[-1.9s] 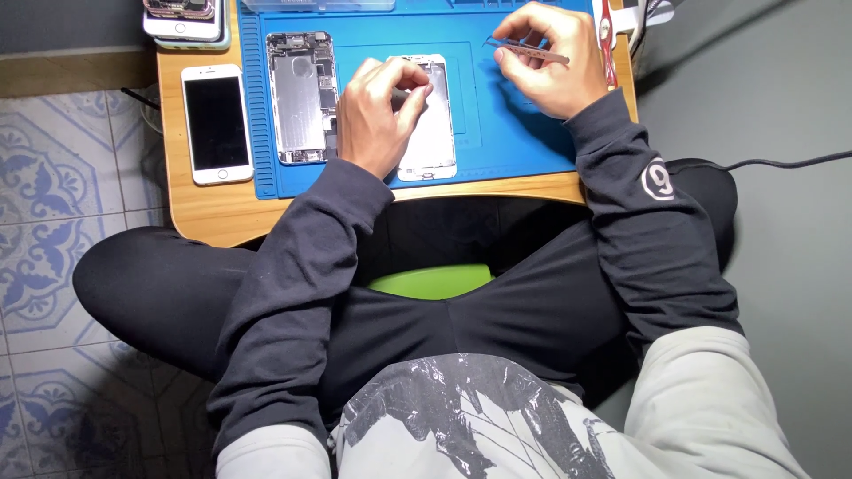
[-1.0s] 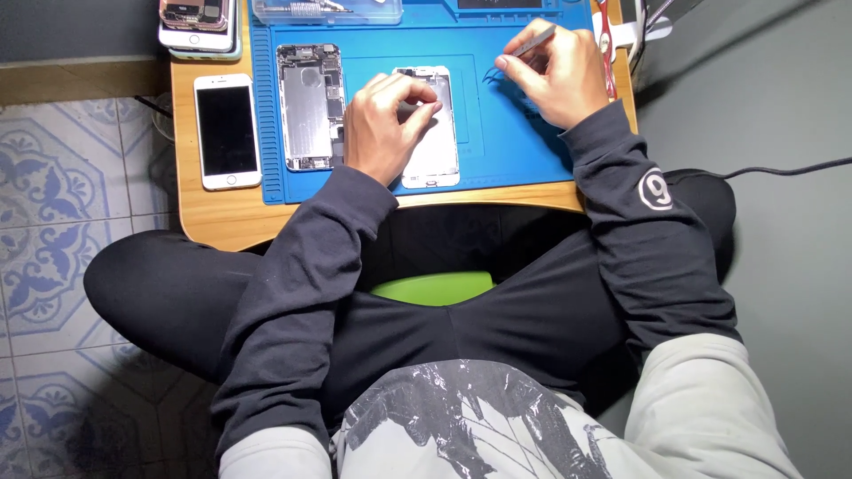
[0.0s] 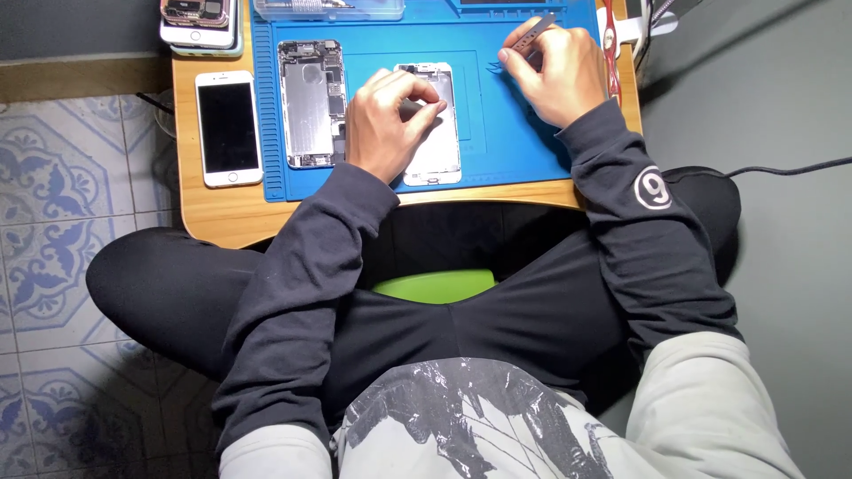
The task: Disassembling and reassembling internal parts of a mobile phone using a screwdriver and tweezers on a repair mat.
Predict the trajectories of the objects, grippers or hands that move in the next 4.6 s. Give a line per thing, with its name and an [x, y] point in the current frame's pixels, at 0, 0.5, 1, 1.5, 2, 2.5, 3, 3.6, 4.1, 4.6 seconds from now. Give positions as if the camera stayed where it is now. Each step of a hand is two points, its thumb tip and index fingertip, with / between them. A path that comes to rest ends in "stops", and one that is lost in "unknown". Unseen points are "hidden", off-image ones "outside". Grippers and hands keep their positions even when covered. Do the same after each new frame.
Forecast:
metal tweezers: [526, 39] [519, 40] [494, 64] [520, 68] [514, 72] [509, 78] [508, 77] [505, 80] [504, 92] [497, 116]
left hand: [442, 102]/[432, 106] [439, 99]/[434, 103] [438, 99]/[436, 97] [453, 116]/[450, 112] [455, 121]/[451, 116] [455, 123]/[451, 117] [457, 123]/[453, 119] [458, 121]/[454, 124] [452, 112]/[453, 112] [442, 105]/[450, 110]
right hand: [504, 51]/[508, 56] [493, 40]/[489, 57] [469, 69]/[466, 81] [499, 68]/[490, 83] [485, 75]/[482, 95] [478, 81]/[476, 105] [479, 81]/[478, 99] [475, 86]/[474, 104] [472, 91]/[468, 102] [464, 119]/[463, 104]

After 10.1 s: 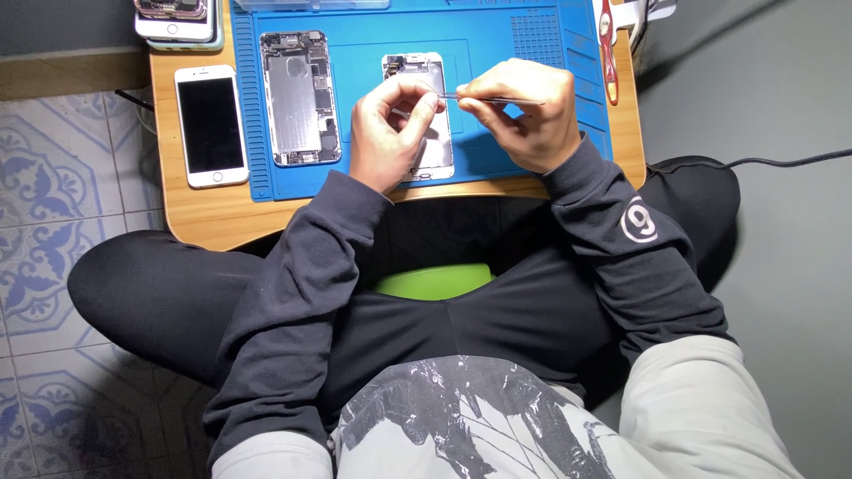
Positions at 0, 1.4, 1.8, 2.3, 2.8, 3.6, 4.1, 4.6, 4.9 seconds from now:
metal tweezers: [493, 100] outside outside outside [500, 47] [458, 54] [462, 46] [500, 12] [497, 9]
small metal bracket: hidden hidden hidden hidden hidden [422, 56] [420, 42] [467, 2] outside
left hand: [433, 95]/[437, 104] [462, 136]/[458, 126] [460, 135]/[458, 127] [461, 134]/[459, 123] [427, 96]/[408, 47] [428, 94]/[407, 54] [430, 96]/[404, 37] [430, 97]/[431, 68] [431, 97]/[430, 63]
right hand: [457, 100]/[459, 94] outside outside outside [471, 45]/[470, 49] [441, 53]/[440, 52] [443, 41]/[443, 41] [483, 6]/[483, 8] [481, 1]/[482, 4]

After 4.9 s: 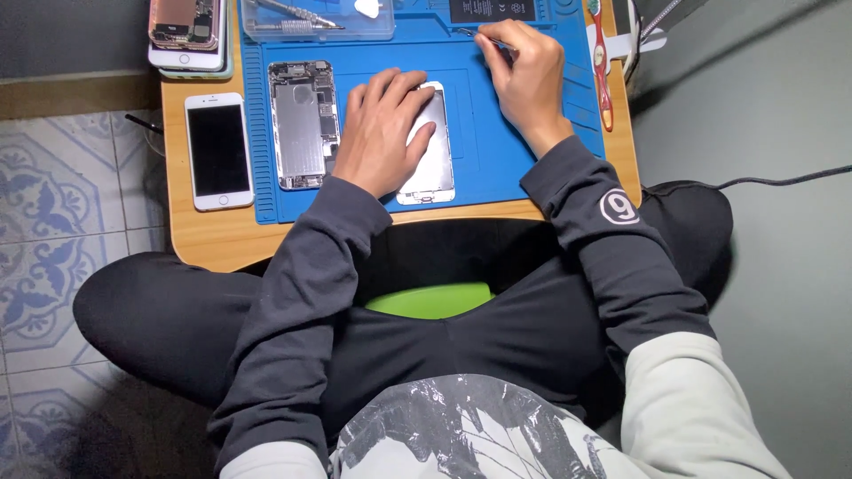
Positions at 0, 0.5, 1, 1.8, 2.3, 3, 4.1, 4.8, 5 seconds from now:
metal tweezers: [494, 41] [500, 29] [508, 35] [470, 62] [471, 61] [470, 62] [468, 56] [476, 55] [483, 52]
left hand: [430, 123]/[429, 91] [431, 124]/[429, 90] [432, 123]/[420, 82] [424, 112]/[408, 89] [425, 114]/[416, 87] [420, 112]/[424, 97] stops
right hand: [478, 35]/[479, 37] [481, 24]/[481, 31] [479, 34]/[480, 40] [443, 62]/[442, 75] [443, 62]/[442, 72] [442, 62]/[441, 72] [442, 55]/[437, 70] [450, 54]/[449, 64] [459, 50]/[456, 58]

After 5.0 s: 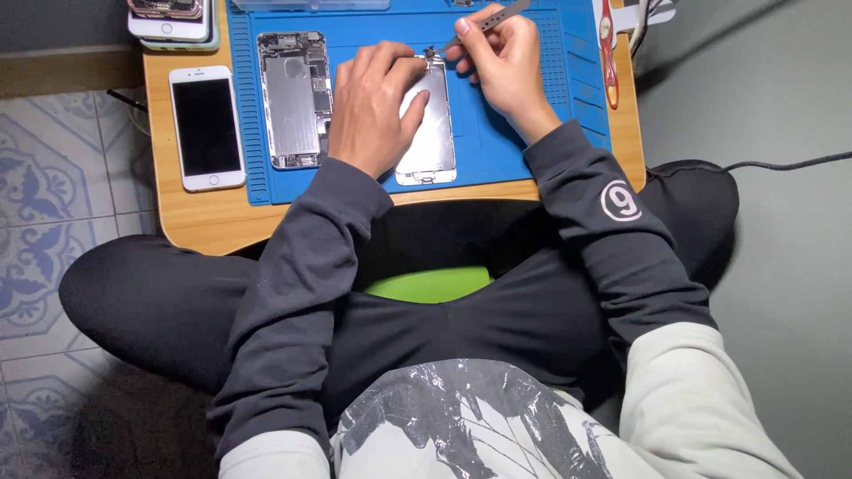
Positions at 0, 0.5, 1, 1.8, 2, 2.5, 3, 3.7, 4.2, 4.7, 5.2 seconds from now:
metal tweezers: [486, 24] outside outside [481, 45] [475, 46] [463, 55] [486, 36] outside outside [516, 5] [515, 7]
small black earpiece speaker: [431, 52] outside stops
left hand: [426, 92]/[423, 72] [425, 93]/[421, 68] [424, 93]/[422, 69] [424, 93]/[419, 56] [425, 92]/[416, 48] [423, 91]/[412, 63] [424, 91]/[413, 62] [425, 91]/[415, 57] [426, 91]/[415, 60] stops
right hand: [461, 21]/[457, 31] outside outside [454, 43]/[453, 53] [447, 46]/[448, 59] [442, 54]/[442, 57] [463, 30]/[460, 40] outside/[497, 0] outside/[497, 0] [497, 1]/[491, 1] [497, 1]/[493, 1]

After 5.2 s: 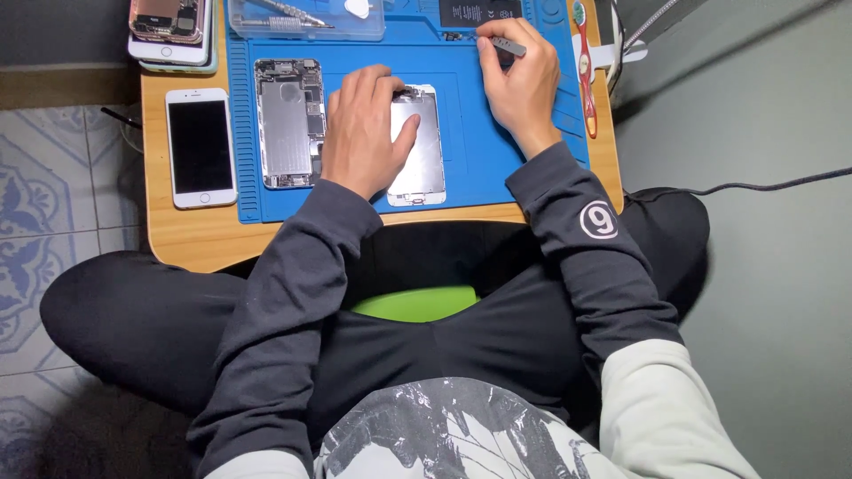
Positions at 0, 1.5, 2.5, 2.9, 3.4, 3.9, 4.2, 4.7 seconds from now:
metal tweezers: [499, 43] hidden [534, 77] stops
blue screwdriver: outside outside outside outside [416, 9] [462, 62] [456, 51] [437, 57]
left hand: [415, 116]/[401, 89] [416, 118]/[412, 87] [415, 116]/[418, 103] [409, 124]/[402, 122] [413, 113]/[420, 95] [415, 115]/[419, 99] stops
right hand: [483, 37]/[479, 36] [542, 64]/[541, 48] [400, 7]/[396, 8] outside [410, 15]/[411, 8] [457, 60]/[468, 40] [443, 69]/[462, 33] [424, 73]/[444, 39]

